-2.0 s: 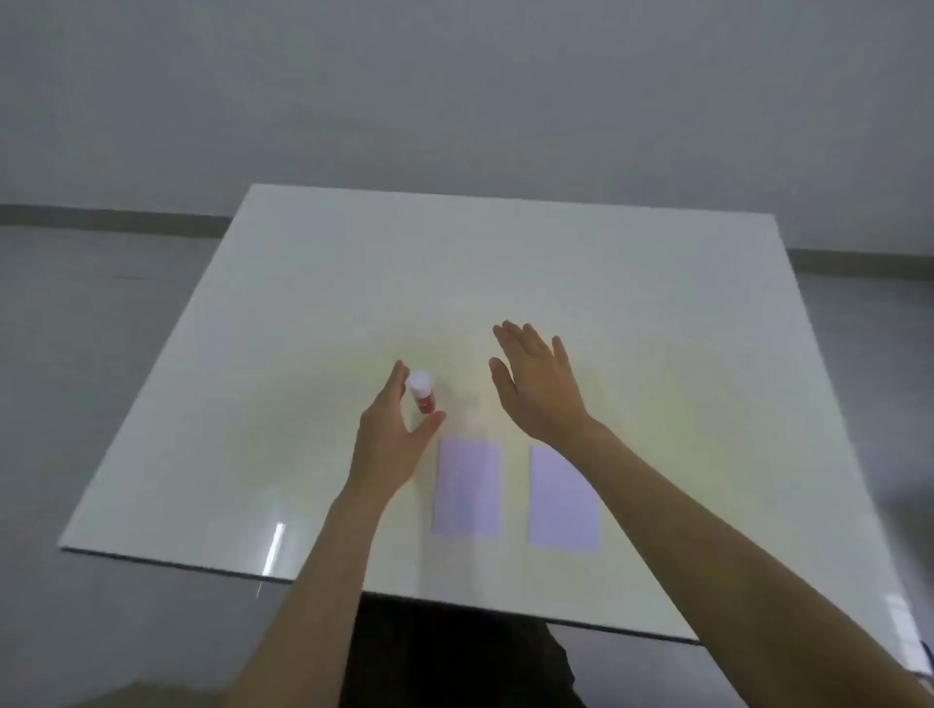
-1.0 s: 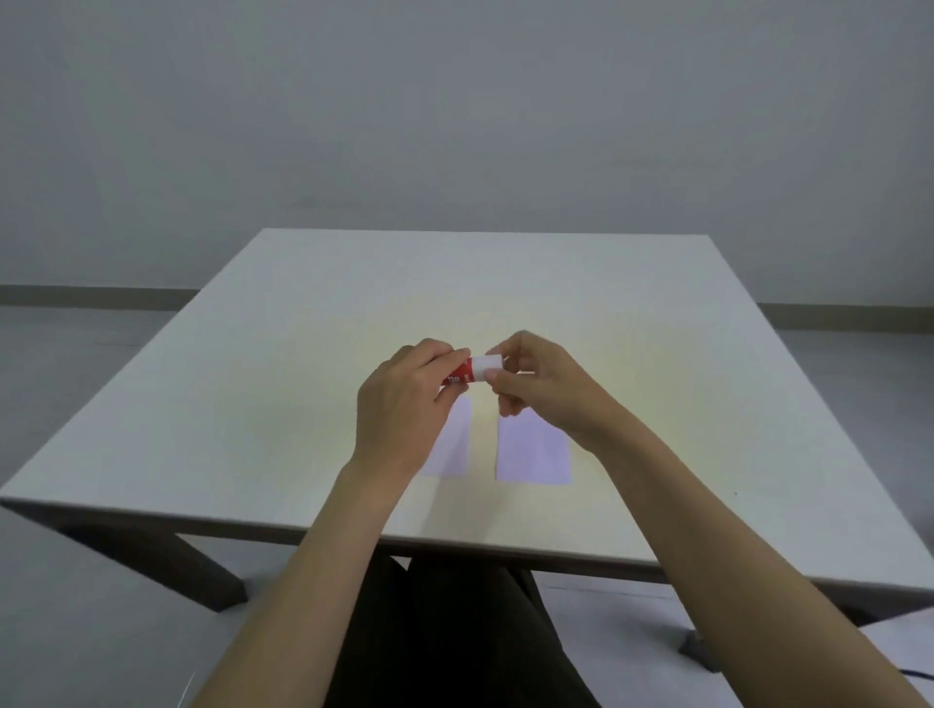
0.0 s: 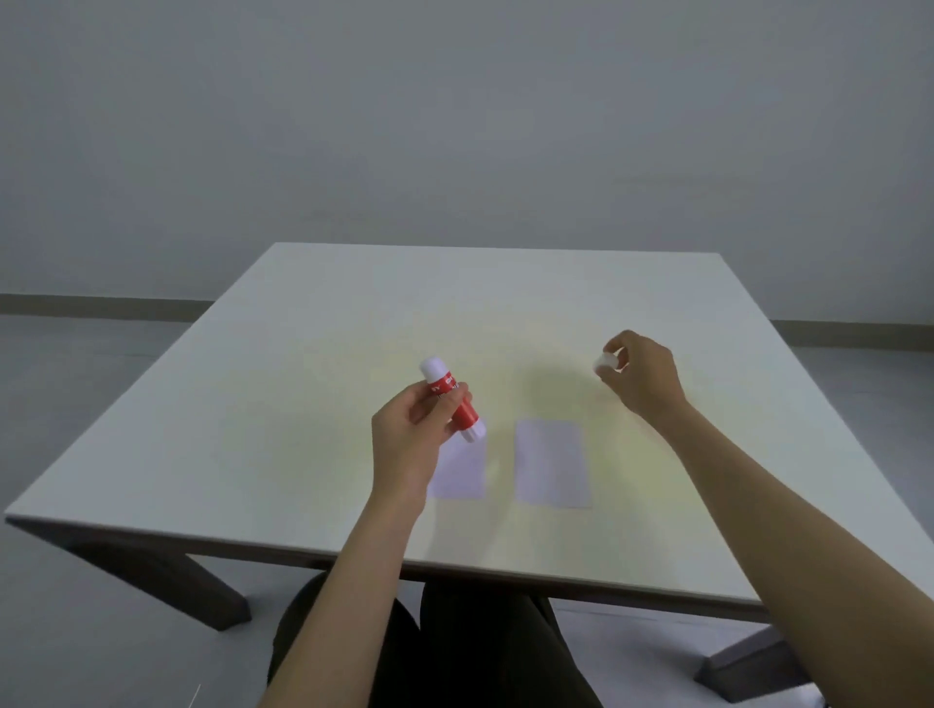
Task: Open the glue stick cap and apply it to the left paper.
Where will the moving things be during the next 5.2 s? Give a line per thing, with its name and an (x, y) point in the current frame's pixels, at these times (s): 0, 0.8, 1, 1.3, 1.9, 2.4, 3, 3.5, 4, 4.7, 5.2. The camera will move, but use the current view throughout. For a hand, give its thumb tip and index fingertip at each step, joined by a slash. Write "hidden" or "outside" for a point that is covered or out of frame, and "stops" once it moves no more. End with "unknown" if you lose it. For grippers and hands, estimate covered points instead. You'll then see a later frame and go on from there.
red and white glue stick: (454, 400) (455, 377) (473, 381) (460, 374) (466, 387) (482, 427) (472, 439) (494, 437) (512, 440) (474, 429) (487, 450)
left hand: (459, 390)/(462, 389) (457, 365)/(450, 369) (474, 370)/(465, 370) (461, 365)/(456, 367) (468, 386)/(468, 379) (431, 477)/(438, 396) (432, 493)/(442, 414) stops
right hand: (604, 365)/(608, 359) (484, 406)/(482, 392) (504, 390)/(506, 423) (489, 396)/(487, 386) (492, 373)/(470, 420) (486, 426)/(480, 407) (478, 439)/(465, 421) (501, 437)/(487, 417) (520, 438)/(503, 421) (482, 432)/(463, 415) (490, 458)/(476, 433)

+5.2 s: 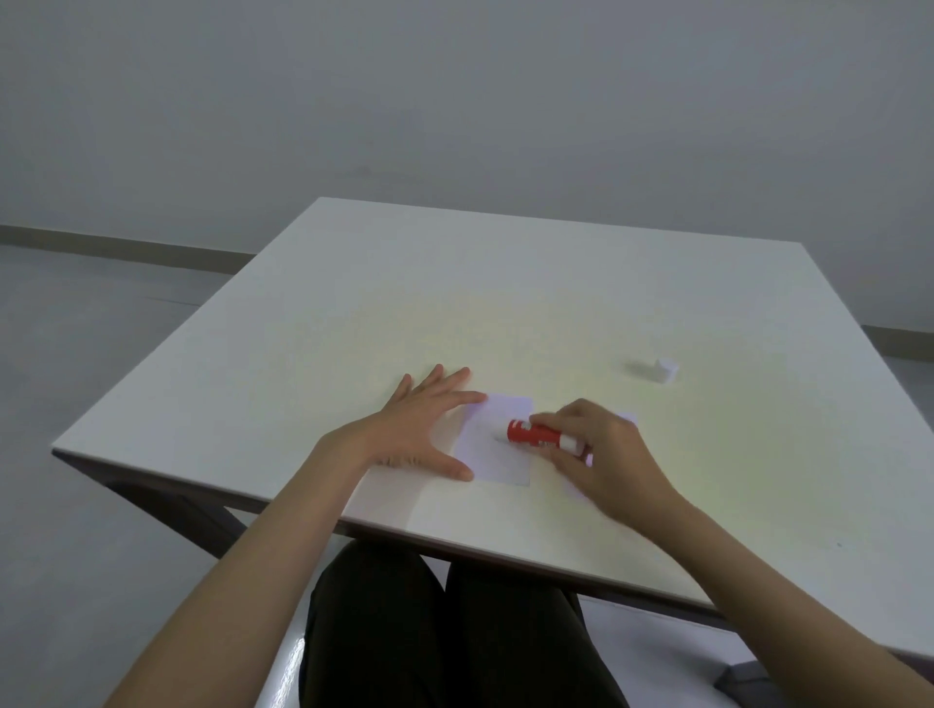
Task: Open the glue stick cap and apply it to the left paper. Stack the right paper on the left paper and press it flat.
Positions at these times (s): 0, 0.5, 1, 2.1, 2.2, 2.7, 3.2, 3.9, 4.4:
red and white glue stick: (537, 435) (569, 431) (578, 401) (521, 384) (511, 381) (429, 319) (424, 329) stops
lilac paper sheet: (495, 439) (495, 439) (495, 439) (495, 439) (495, 439) (495, 439) (505, 418) (508, 404) (587, 376)
left hand: (473, 475)/(487, 391) (471, 473)/(487, 391) (470, 472)/(488, 395) (540, 383)/(531, 376) (525, 379)/(519, 367) (436, 317)/(437, 325) (430, 328)/(430, 332) (407, 318)/(376, 302) (555, 385)/(561, 398)
right hand: (541, 444)/(527, 415) (580, 439)/(559, 416) (598, 406)/(582, 396) (525, 402)/(519, 379) (531, 412)/(537, 380) (613, 425)/(609, 397) (468, 513)/(485, 510) (504, 454)/(499, 461) (647, 400)/(636, 396)

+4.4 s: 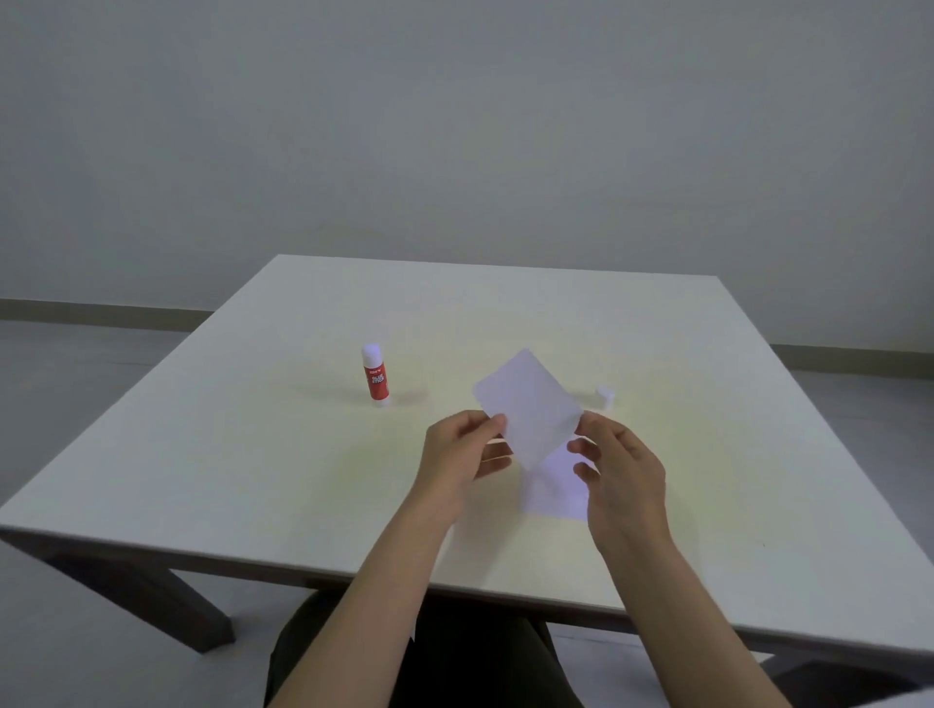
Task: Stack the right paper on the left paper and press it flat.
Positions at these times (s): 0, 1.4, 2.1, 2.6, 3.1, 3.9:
lilac paper sheet: (528, 407) (558, 465) (557, 471) (555, 475) stops
left hand: (501, 418)/(507, 430) (534, 456)/(525, 458) (528, 465)/(522, 464) (529, 458)/(545, 438) (539, 494)/(539, 432) (541, 504)/(540, 434)
right hand: (582, 426)/(572, 423) (598, 481)/(600, 492) (605, 490)/(607, 500) (606, 489)/(600, 493) (585, 538)/(566, 522) (593, 513)/(576, 496)

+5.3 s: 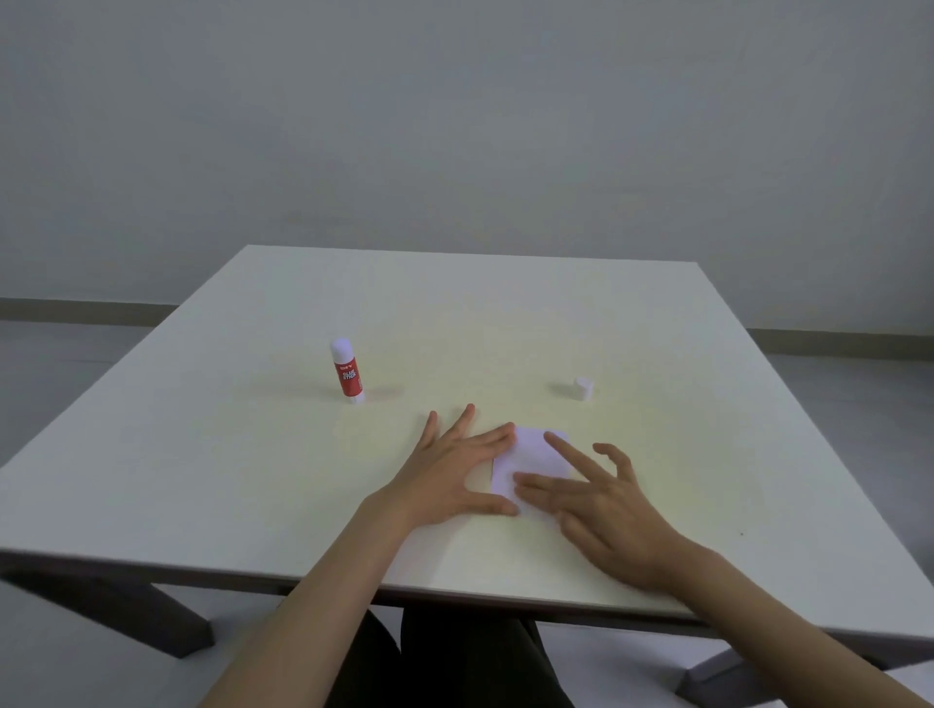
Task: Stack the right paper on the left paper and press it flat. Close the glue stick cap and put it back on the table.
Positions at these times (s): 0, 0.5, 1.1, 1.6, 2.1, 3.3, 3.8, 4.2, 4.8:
red and white glue stick: (347, 372) (347, 372) (347, 372) (347, 372) (347, 372) (347, 372) (347, 372) (387, 363) (480, 380)
left hand: (518, 503)/(514, 426) (518, 503)/(514, 425) (518, 503)/(514, 426) (518, 501)/(515, 424) (517, 503)/(514, 425) (457, 509)/(456, 429) (350, 378)/(315, 358) (389, 359)/(399, 364) (479, 378)/(490, 359)
right hand: (565, 505)/(517, 479) (576, 489)/(531, 465) (588, 454)/(546, 432) (556, 442)/(525, 422) (563, 461)/(529, 439) (501, 486)/(478, 444) (491, 474)/(472, 428) (476, 417)/(464, 380) (466, 425)/(485, 422)

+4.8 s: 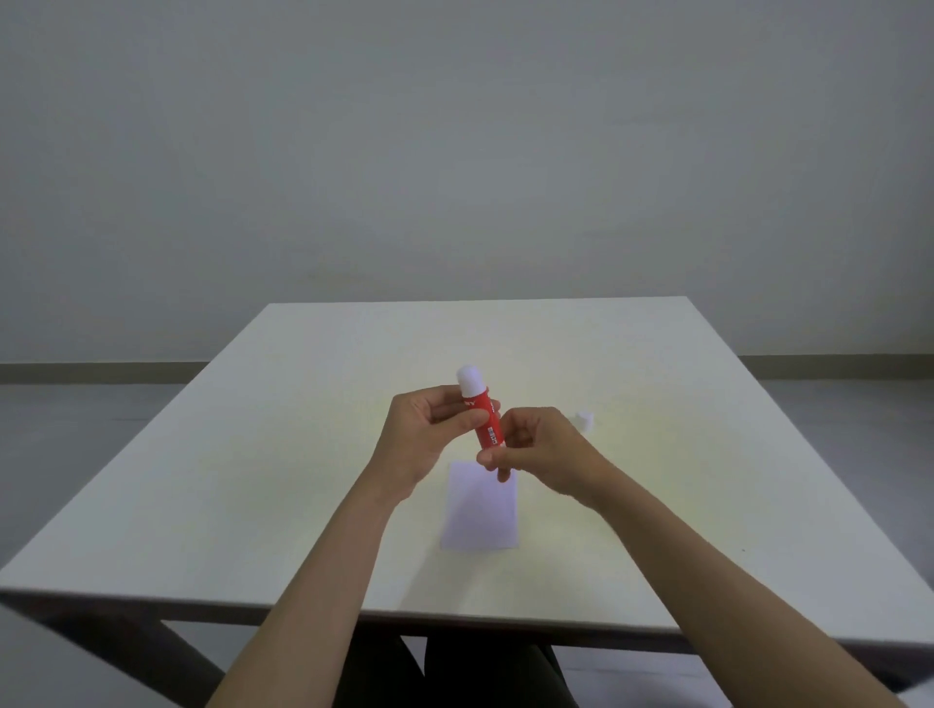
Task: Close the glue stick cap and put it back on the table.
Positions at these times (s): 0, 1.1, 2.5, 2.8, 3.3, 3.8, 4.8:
red and white glue stick: (485, 413) (487, 414) (453, 414) (459, 425) (457, 436) (451, 433) (387, 419)
small white glue cap: (584, 422) (584, 422) (502, 399) (494, 410) (486, 423) (477, 418) (383, 399)
left hand: (483, 412)/(492, 393) (488, 410)/(493, 391) (472, 421)/(472, 398) (476, 434)/(475, 408) (472, 441)/(473, 423) (470, 438)/(459, 423) (402, 418)/(376, 420)
right hand: (474, 456)/(491, 451) (485, 458)/(483, 458) (499, 401)/(501, 390) (499, 414)/(494, 398) (474, 398)/(498, 422) (465, 409)/(493, 420) (501, 393)/(520, 424)

